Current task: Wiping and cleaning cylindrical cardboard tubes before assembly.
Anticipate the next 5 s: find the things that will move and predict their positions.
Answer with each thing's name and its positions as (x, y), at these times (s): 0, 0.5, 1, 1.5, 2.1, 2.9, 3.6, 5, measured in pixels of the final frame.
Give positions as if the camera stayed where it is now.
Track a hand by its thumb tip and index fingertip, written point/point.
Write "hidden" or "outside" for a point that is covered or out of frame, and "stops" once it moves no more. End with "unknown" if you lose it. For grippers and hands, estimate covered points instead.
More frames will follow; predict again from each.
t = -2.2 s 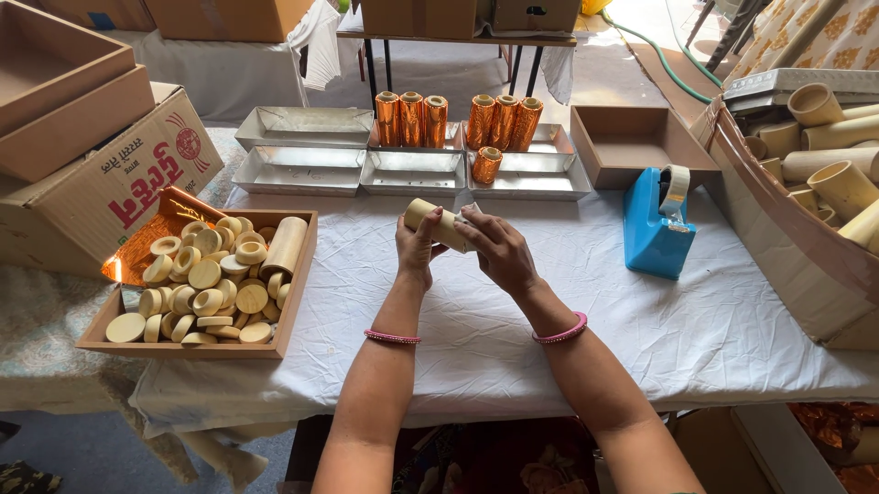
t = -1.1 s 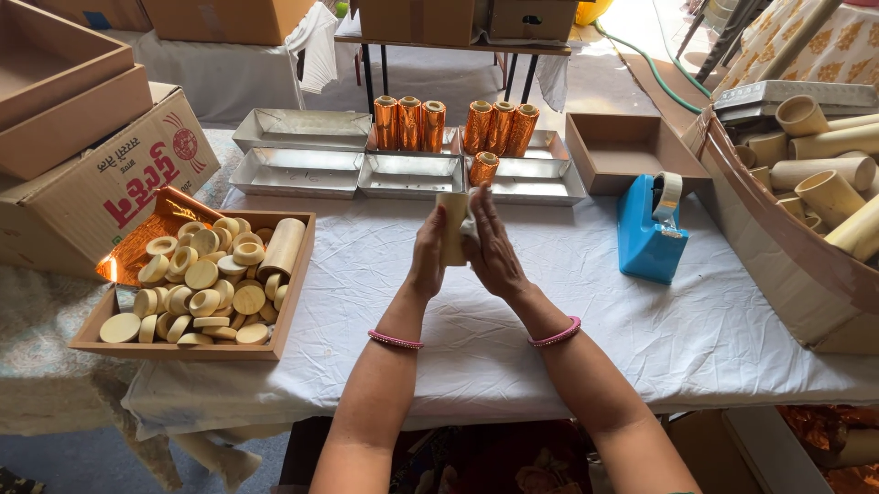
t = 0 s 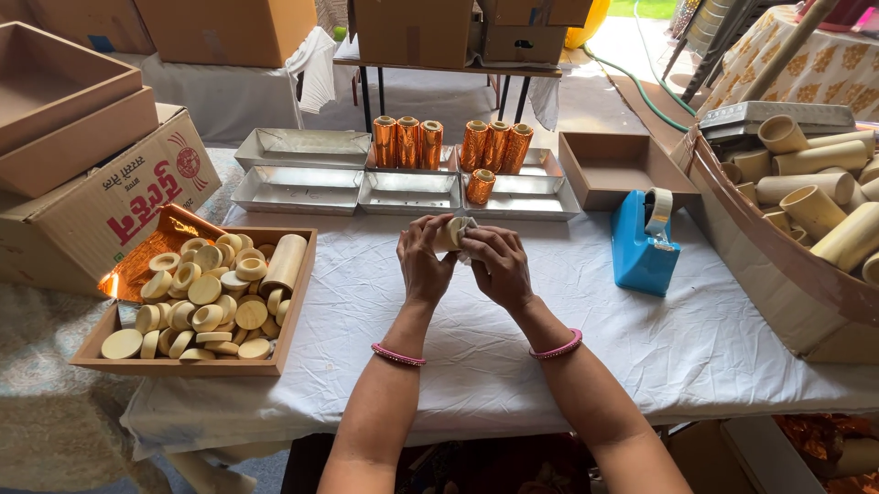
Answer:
small white wiping cloth: (464, 236) (465, 235) (468, 241) (463, 237) (459, 239) (465, 236) (458, 259) (463, 221)
left hand: (462, 248)/(453, 216) (463, 250)/(457, 218) (462, 252)/(457, 219) (463, 252)/(458, 219) (460, 253)/(456, 220) (462, 254)/(456, 221) (451, 238)/(432, 208) (427, 225)/(443, 223)
right hand: (466, 249)/(462, 239) (462, 251)/(464, 244) (467, 254)/(469, 252) (458, 252)/(462, 249) (454, 258)/(458, 253) (457, 254)/(464, 248) (464, 257)/(454, 250) (453, 253)/(458, 217)

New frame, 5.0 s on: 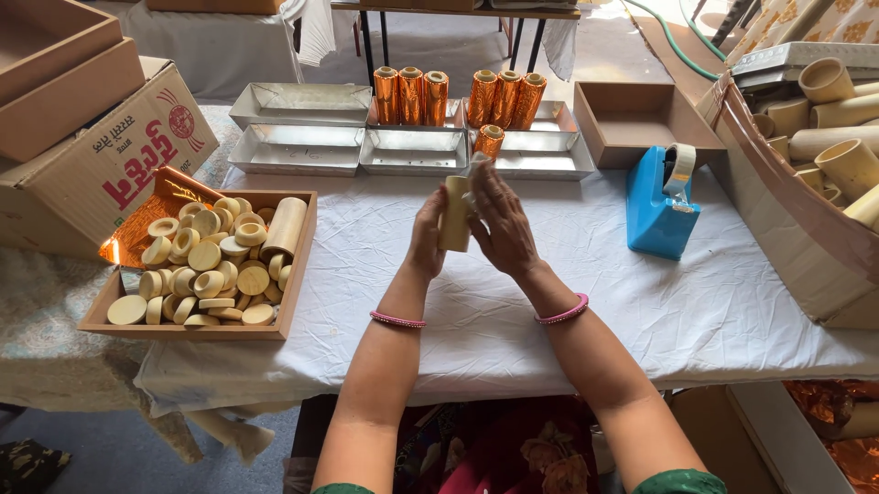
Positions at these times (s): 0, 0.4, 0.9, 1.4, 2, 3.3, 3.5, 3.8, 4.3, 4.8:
beige cardboard tube: (455, 214) (441, 196) (449, 195) (448, 198) (457, 214) (447, 200) (445, 202) (456, 206) (457, 213) (460, 217)
small white wiping cloth: (474, 185) (438, 207) (447, 209) (453, 214) (474, 189) (454, 216) (445, 218) (460, 210) (473, 198) (476, 186)
right hand: (464, 219)/(469, 181) (440, 254)/(435, 208) (440, 254)/(435, 212) (442, 256)/(440, 216) (459, 233)/(469, 188) (444, 263)/(441, 219) (440, 257)/(439, 215) (449, 251)/(455, 203) (457, 236)/(462, 198) (459, 236)/(472, 186)

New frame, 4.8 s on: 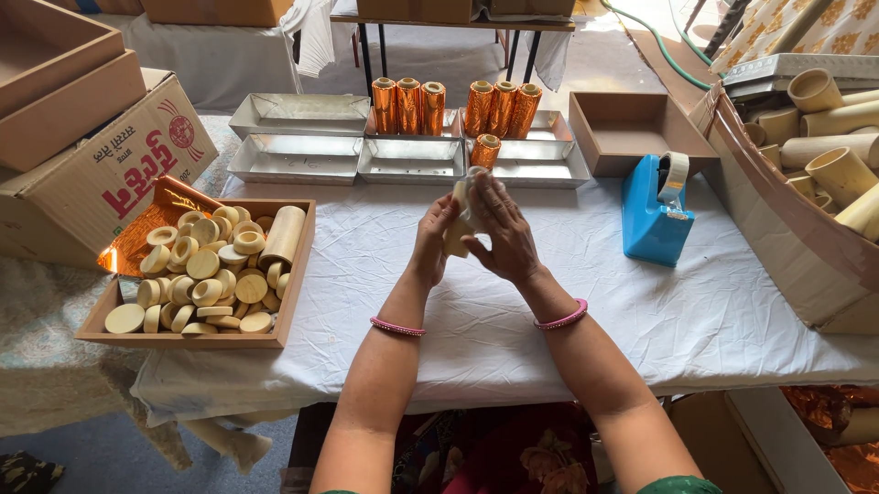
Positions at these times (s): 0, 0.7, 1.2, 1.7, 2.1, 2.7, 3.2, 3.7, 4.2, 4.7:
beige cardboard tube: (457, 221) (448, 208) (444, 212) (416, 205) (429, 208) (423, 206) (475, 216) (437, 206) (451, 216) (429, 205)
small white wiping cloth: (472, 191) (465, 203) (467, 207) (449, 220) (466, 245) (468, 233) (489, 192) (459, 208) (467, 200) (449, 231)
left hand: (446, 200)/(459, 196) (460, 224)/(453, 192) (456, 218)/(449, 191) (404, 192)/(404, 190) (414, 194)/(409, 193) (417, 193)/(407, 188) (487, 228)/(473, 196) (449, 217)/(445, 187) (466, 225)/(461, 196) (426, 193)/(406, 183)
right hand: (456, 240)/(469, 190) (469, 219)/(463, 204) (461, 224)/(456, 209) (439, 249)/(422, 234) (458, 226)/(457, 202) (462, 231)/(459, 213) (493, 197)/(486, 183) (456, 227)/(452, 214) (467, 216)/(464, 198) (454, 228)/(447, 207)

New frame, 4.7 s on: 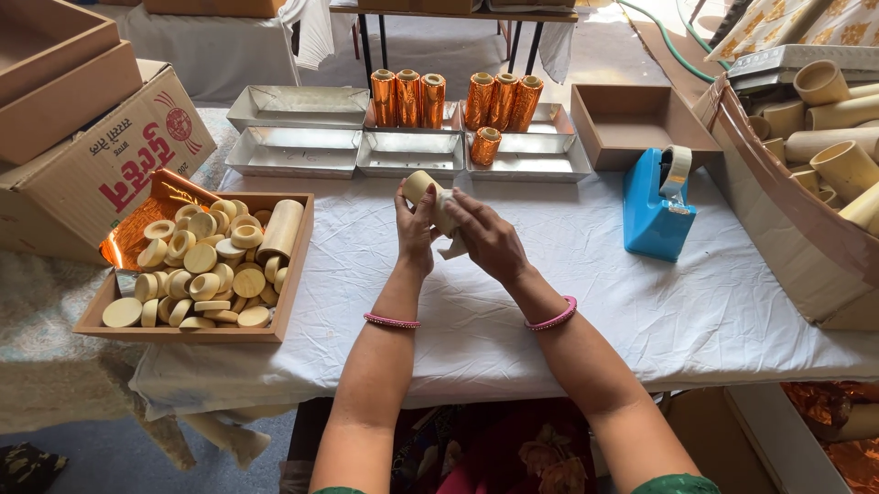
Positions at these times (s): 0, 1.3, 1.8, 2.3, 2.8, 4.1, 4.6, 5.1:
beige cardboard tube: (430, 200) (458, 217) (458, 218) (476, 221) (464, 211) (481, 224) (459, 207) (451, 209)
small white wiping cloth: (450, 226) (463, 228) (468, 241) (516, 204) (468, 189) (525, 200) (470, 194) (463, 201)
left hand: (427, 189)/(407, 179) (450, 195)/(467, 192) (473, 222)/(464, 195) (480, 237)/(477, 198) (473, 224)/(459, 191) (485, 239)/(486, 202) (472, 219)/(459, 184) (470, 220)/(460, 184)
right hand: (456, 224)/(448, 203) (464, 212)/(473, 173) (469, 213)/(464, 191) (535, 176)/(533, 175) (470, 210)/(464, 186) (531, 177)/(539, 169) (469, 211)/(468, 193) (466, 214)/(466, 202)

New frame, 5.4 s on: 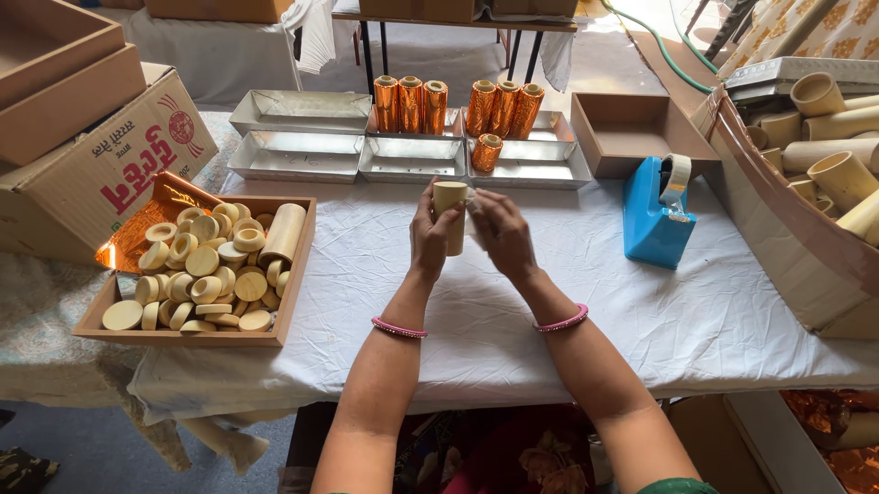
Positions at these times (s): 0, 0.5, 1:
left hand: (458, 207)/(446, 180) (432, 194)/(439, 184) (481, 220)/(463, 191)
right hand: (476, 210)/(476, 196) (460, 229)/(470, 182) (483, 210)/(483, 182)

